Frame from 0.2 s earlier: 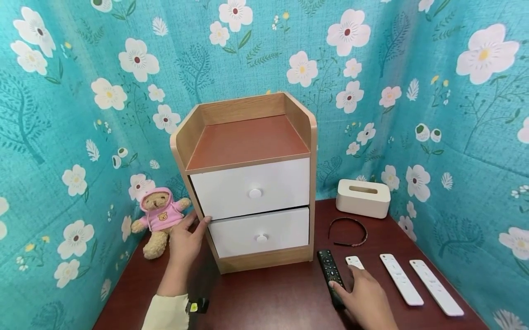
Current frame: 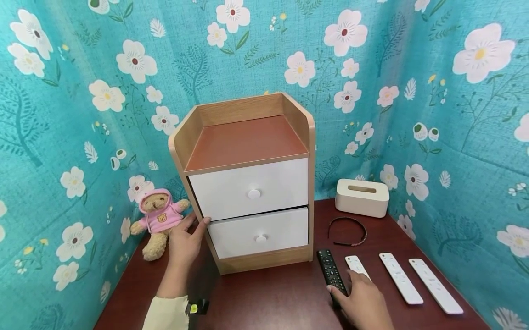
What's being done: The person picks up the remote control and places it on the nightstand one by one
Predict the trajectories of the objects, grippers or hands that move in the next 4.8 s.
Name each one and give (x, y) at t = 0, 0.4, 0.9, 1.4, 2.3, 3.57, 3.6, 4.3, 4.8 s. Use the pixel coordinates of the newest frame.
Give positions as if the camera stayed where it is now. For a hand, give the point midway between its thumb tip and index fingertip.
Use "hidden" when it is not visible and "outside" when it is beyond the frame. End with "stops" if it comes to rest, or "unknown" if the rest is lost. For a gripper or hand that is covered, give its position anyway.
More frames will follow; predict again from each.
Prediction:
black remote control: (332, 277) (332, 276) (332, 276) (332, 276) (344, 265) (292, 176) (287, 172) (227, 155) (211, 154)
right hand: (345, 282) (342, 291) (340, 294) (342, 300) (359, 281) (322, 196) (316, 192) (239, 164) (212, 165)

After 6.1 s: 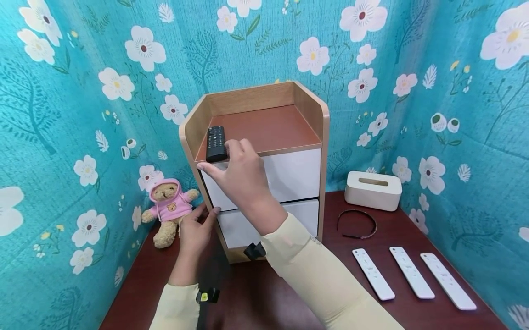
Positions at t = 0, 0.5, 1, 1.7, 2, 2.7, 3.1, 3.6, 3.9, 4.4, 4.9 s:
white remote control: (374, 274) (374, 274) (374, 274) (374, 274) (374, 274) (374, 272) (373, 270) (372, 266) (372, 256) (336, 230) (279, 175)
right hand: (216, 158) (257, 193) (330, 230) (378, 271) (381, 276) (382, 281) (382, 281) (381, 276) (377, 266) (346, 240) (291, 185)

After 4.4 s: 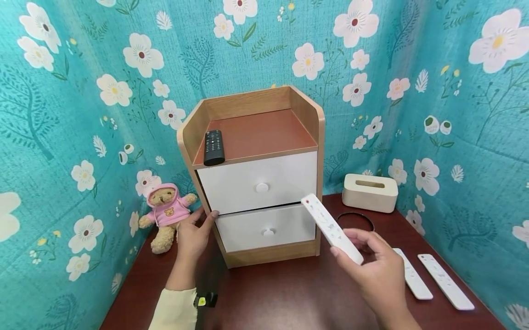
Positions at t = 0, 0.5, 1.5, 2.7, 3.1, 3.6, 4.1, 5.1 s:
white remote control: (331, 229) (275, 176) (234, 140) (238, 145) stops
right hand: (342, 241) (287, 186) (244, 150) (287, 204) (343, 232) (400, 263) (421, 281) (423, 291)

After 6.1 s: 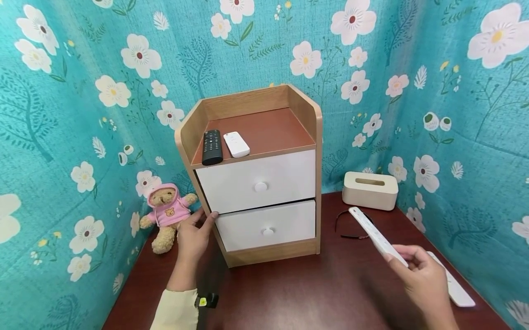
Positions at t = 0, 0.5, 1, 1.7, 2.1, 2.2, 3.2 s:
white remote control: (378, 237) (317, 185) (274, 140) (260, 140) stops
right hand: (394, 252) (334, 201) (286, 149) (266, 142) (267, 141) (268, 141) (405, 235)

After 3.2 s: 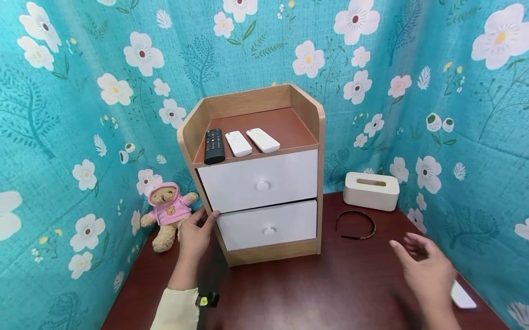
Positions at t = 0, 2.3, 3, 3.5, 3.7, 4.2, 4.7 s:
white remote control: (462, 296) hidden (434, 254) (408, 217) (386, 199) (337, 151) (294, 131)

